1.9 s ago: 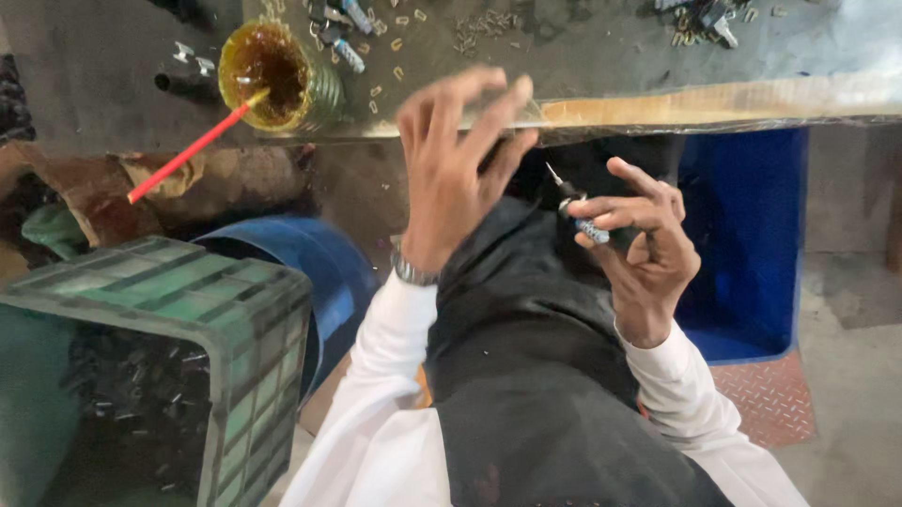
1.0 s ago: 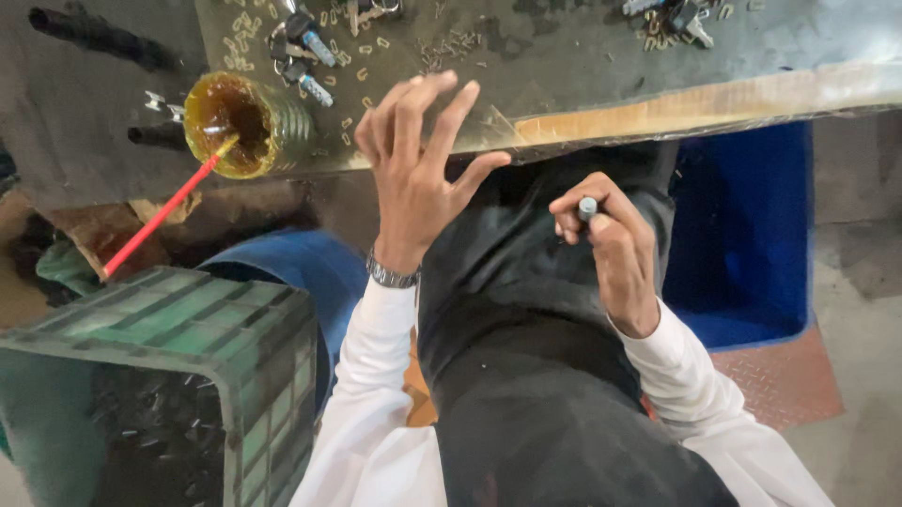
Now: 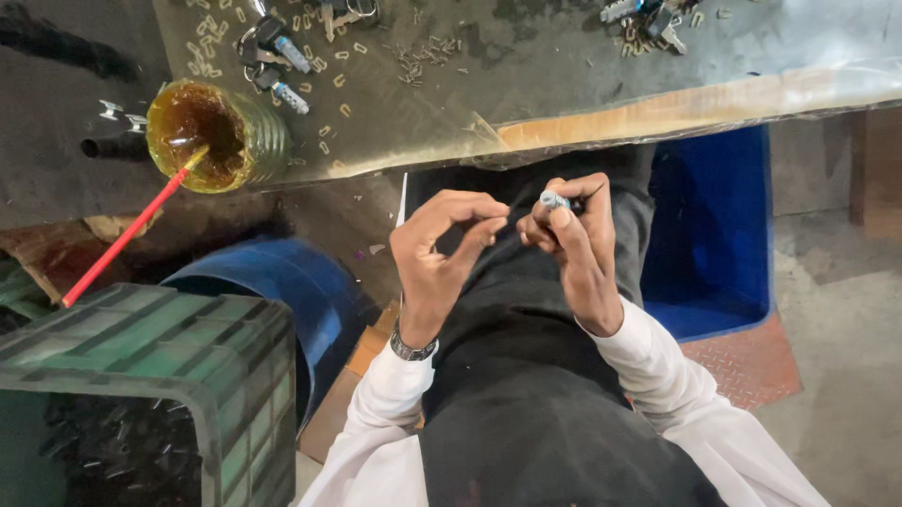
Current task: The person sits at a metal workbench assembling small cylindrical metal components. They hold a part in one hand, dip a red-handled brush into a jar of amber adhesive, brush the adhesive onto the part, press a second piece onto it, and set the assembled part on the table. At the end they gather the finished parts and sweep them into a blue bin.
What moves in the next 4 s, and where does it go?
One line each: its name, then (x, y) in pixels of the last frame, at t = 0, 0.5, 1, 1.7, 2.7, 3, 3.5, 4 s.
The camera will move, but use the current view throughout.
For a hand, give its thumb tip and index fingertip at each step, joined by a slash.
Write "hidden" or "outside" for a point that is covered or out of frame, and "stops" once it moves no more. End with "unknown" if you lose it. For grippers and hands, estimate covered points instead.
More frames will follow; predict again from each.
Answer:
red-handled brush: (135, 227) (135, 227) (135, 227) (135, 227) (108, 252) (228, 232) (383, 220) (393, 228)
lock cylinder with black-headed key: (552, 203) (540, 216) (534, 231) (529, 238) (488, 245) (489, 228) (508, 216) (512, 216)
left hand: (496, 220)/(493, 209) (510, 219)/(506, 209) (524, 231)/(515, 219) (520, 240)/(509, 229) (93, 260)/(99, 248) (193, 247)/(201, 237) (329, 230)/(340, 215) (337, 240)/(351, 224)
right hand: (557, 209)/(561, 199) (522, 234)/(550, 212) (517, 257)/(548, 236) (525, 252)/(547, 234) (495, 260)/(503, 246) (493, 244)/(499, 234) (509, 230)/(519, 219) (511, 231)/(522, 220)

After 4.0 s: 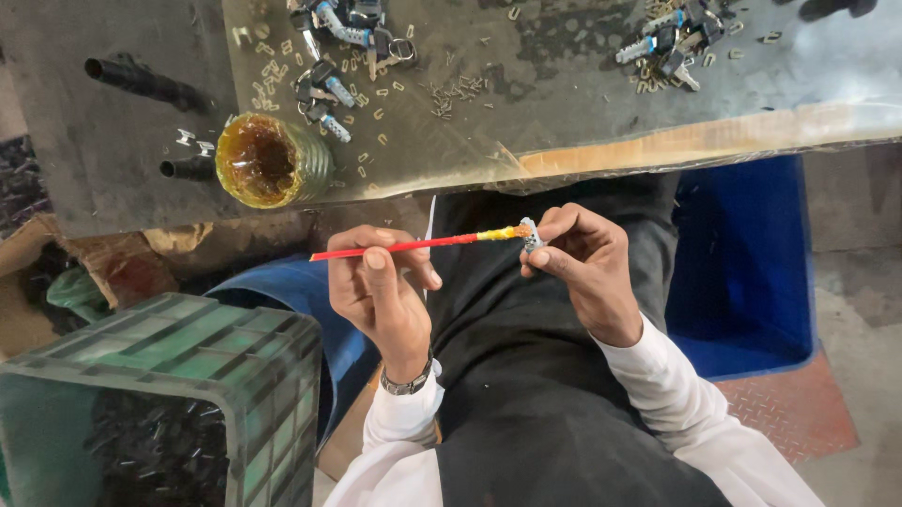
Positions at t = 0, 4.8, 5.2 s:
red-handled brush: (420, 244) (173, 222) (173, 222)
left hand: (370, 253)/(382, 240) (272, 295)/(220, 287) (366, 73)/(388, 16)
right hand: (530, 252)/(541, 242) outside (580, 288)/(546, 276)

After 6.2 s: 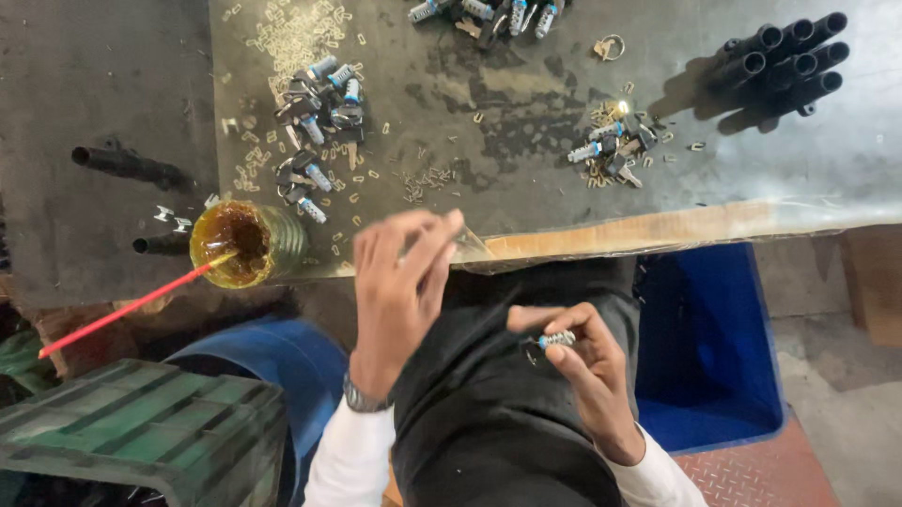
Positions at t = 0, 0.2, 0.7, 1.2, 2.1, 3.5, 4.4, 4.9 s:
lock cylinder with black-headed key: (552, 341) (549, 348) (543, 303) (538, 305) (569, 227) (520, 326) (529, 306) (504, 323)
left hand: (455, 251)/(457, 227) (478, 240)/(460, 193) (453, 289)/(451, 280) (483, 305)/(480, 297) (458, 298)/(455, 293) (503, 325)/(499, 320) (375, 246)/(370, 240) (167, 326)/(135, 313)
right hand: (552, 347)/(552, 336) (539, 355)/(545, 343) (527, 314)/(519, 310) (499, 310)/(498, 305) (536, 227)/(553, 218) (525, 339)/(539, 331) (528, 320)/(538, 303) (513, 331)/(504, 311)

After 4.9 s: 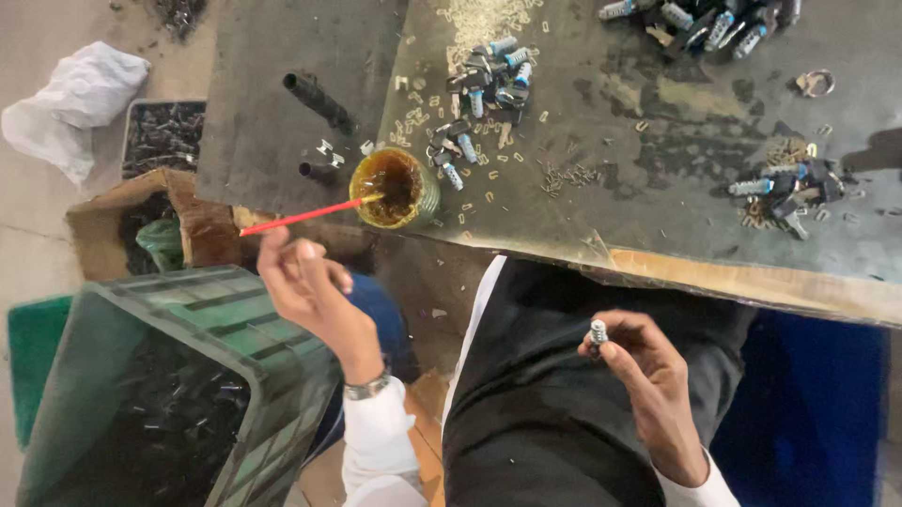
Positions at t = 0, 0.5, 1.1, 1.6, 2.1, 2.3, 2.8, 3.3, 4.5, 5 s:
red-handled brush: (310, 214) (414, 300) (485, 304) (310, 218) stops
lock cylinder with black-headed key: (596, 337) (590, 337) (601, 340) (795, 354) hidden hidden hidden hidden hidden hidden
lock cylinder with black-headed key: (450, 170) (450, 170) (450, 170) (450, 170) (450, 170) (450, 170) (449, 155) (484, 163) (630, 332) (630, 329)
left hand: (309, 243)/(288, 225) (362, 309)/(374, 300) (438, 301)/(445, 291) (324, 247)/(311, 235) (525, 246)/(507, 203) (525, 258)/(507, 208) (500, 252)/(504, 238) (475, 254)/(478, 249) (606, 324)/(608, 314) (610, 328)/(612, 319)
right hand: (603, 347)/(599, 325) (602, 348)/(597, 339) (613, 348)/(608, 340) (800, 345)/(801, 350) (707, 337)/(718, 327) (589, 310)/(596, 290) (471, 182)/(442, 163) (493, 173)/(483, 147) (649, 331)/(625, 327) (617, 338)/(635, 331)

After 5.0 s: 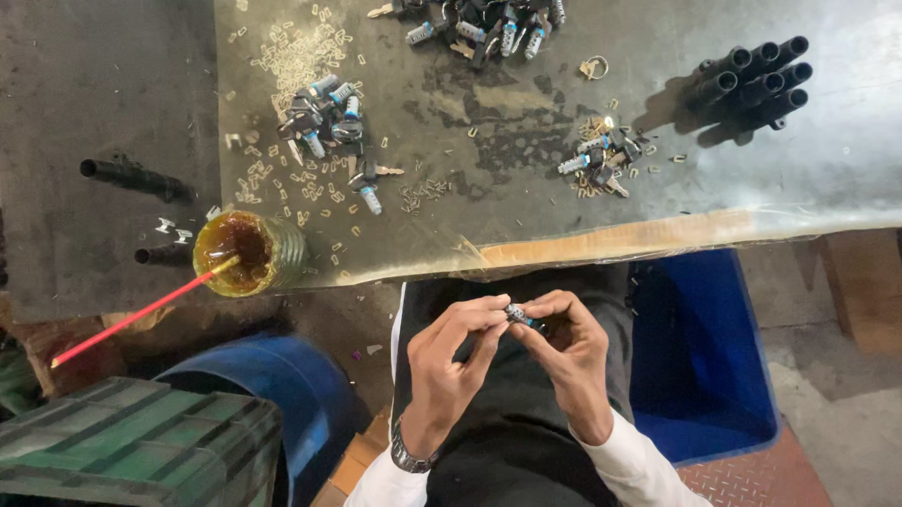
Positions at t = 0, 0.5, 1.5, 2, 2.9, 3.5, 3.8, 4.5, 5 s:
red-handled brush: (145, 311) (145, 311) (145, 311) (121, 337) (392, 314) (164, 303) (145, 298) stops
lock cylinder with black-headed key: (520, 315) (514, 313) (481, 345) (472, 346) (488, 327) (637, 290) hidden hidden hidden
lock cylinder with black-headed key: (368, 194) (368, 194) (368, 194) (368, 194) (368, 194) (368, 194) (368, 194) (464, 301) (526, 343)
left hand: (500, 321)/(498, 312) (503, 320)/(497, 314) (445, 328)/(449, 326) (135, 325)/(132, 308) (362, 318)/(369, 312) (123, 344)/(106, 342) (346, 296)/(324, 279) (465, 315)/(447, 302) (484, 238)/(462, 192)
right hand: (517, 326)/(529, 315) (517, 329)/(527, 315) (495, 351)/(487, 340) (482, 355)/(476, 343) (498, 333)/(493, 324) (649, 306)/(650, 300) (667, 299)/(683, 290) (496, 350)/(530, 300) (539, 342)/(507, 335)

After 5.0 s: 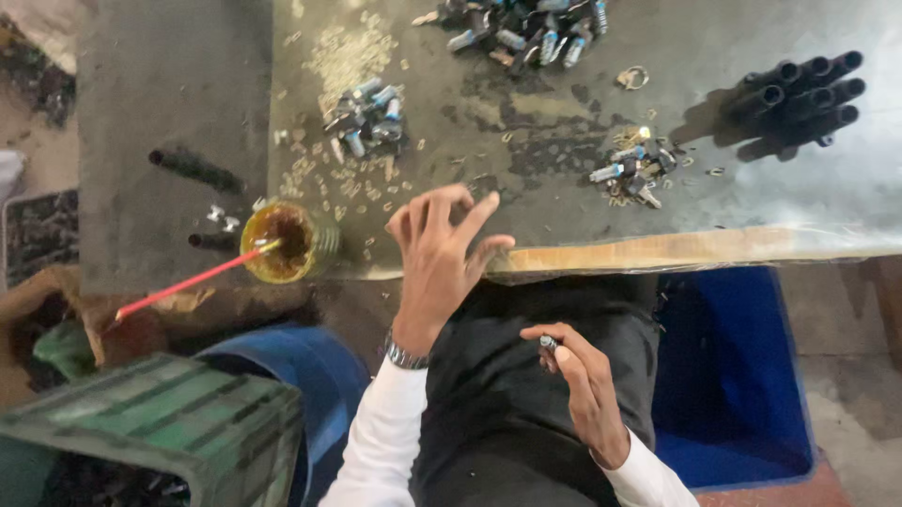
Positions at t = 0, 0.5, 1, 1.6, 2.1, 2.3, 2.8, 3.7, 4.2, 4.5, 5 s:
lock cylinder with black-headed key: (548, 348) (553, 326) (554, 322) (568, 318) (532, 273) (532, 250) (544, 308) (526, 379) (524, 431) stops
left hand: (512, 241)/(493, 196) (515, 287)/(507, 239) (516, 323)/(517, 308) (522, 321)/(519, 307) (455, 289)/(464, 290) (457, 292)/(462, 300) (489, 317)/(487, 309) (516, 390)/(502, 386) (514, 435)/(508, 427) (510, 423)/(504, 426) (514, 431)/(510, 433)
right hand: (562, 348)/(529, 338) (563, 326)/(536, 329) (526, 325)/(518, 324) (531, 325)/(533, 321) (510, 267)/(518, 259) (509, 243)/(517, 233) (541, 324)/(532, 292) (532, 390)/(539, 375) (527, 442)/(536, 428) (523, 432)/(528, 419) (522, 438)/(527, 428)

